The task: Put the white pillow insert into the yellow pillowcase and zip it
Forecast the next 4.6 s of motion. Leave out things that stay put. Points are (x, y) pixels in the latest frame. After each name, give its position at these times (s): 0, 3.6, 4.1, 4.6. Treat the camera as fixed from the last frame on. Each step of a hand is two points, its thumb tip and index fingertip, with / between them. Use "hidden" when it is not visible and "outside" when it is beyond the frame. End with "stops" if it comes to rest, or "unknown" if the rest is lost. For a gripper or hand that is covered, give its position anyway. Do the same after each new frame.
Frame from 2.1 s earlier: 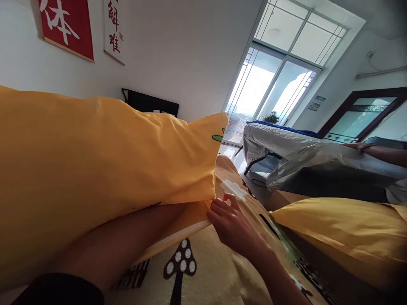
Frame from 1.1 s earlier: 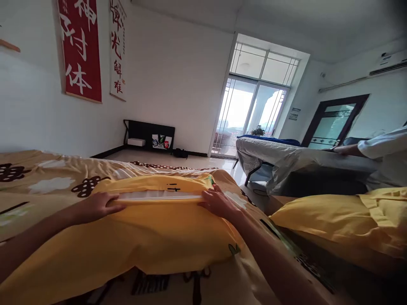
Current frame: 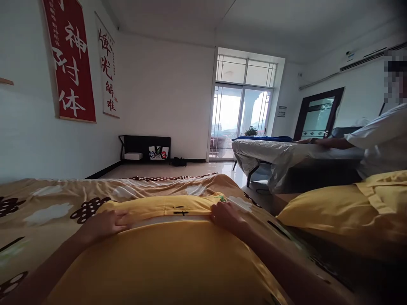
yellow pillowcase: (169, 250) hidden (144, 235) (160, 254)

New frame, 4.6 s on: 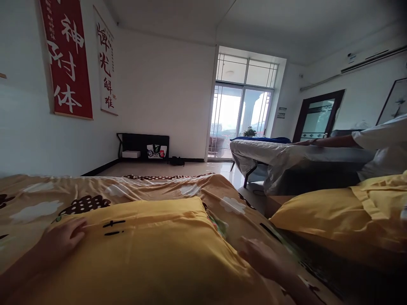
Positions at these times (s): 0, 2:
yellow pillowcase: (146, 254) (135, 223)
right hand: (236, 248)/(233, 245) (195, 221)/(191, 217)

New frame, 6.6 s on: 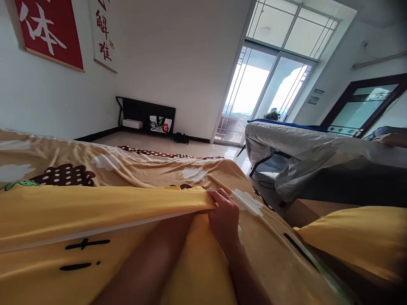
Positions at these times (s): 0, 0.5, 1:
yellow pillowcase: (108, 241) (104, 240) (93, 245)

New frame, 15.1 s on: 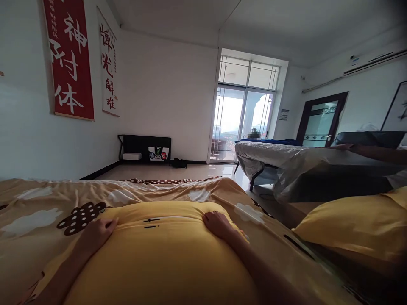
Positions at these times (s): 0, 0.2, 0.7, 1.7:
yellow pillowcase: (162, 252) (162, 252) (159, 265) (177, 233)
left hand: (119, 218)/(117, 230) (117, 221)/(117, 226) (104, 200)/(102, 215) unknown
right hand: (206, 214)/(207, 223) (204, 216)/(206, 224) (212, 198)/(217, 212) (248, 211)/(246, 220)

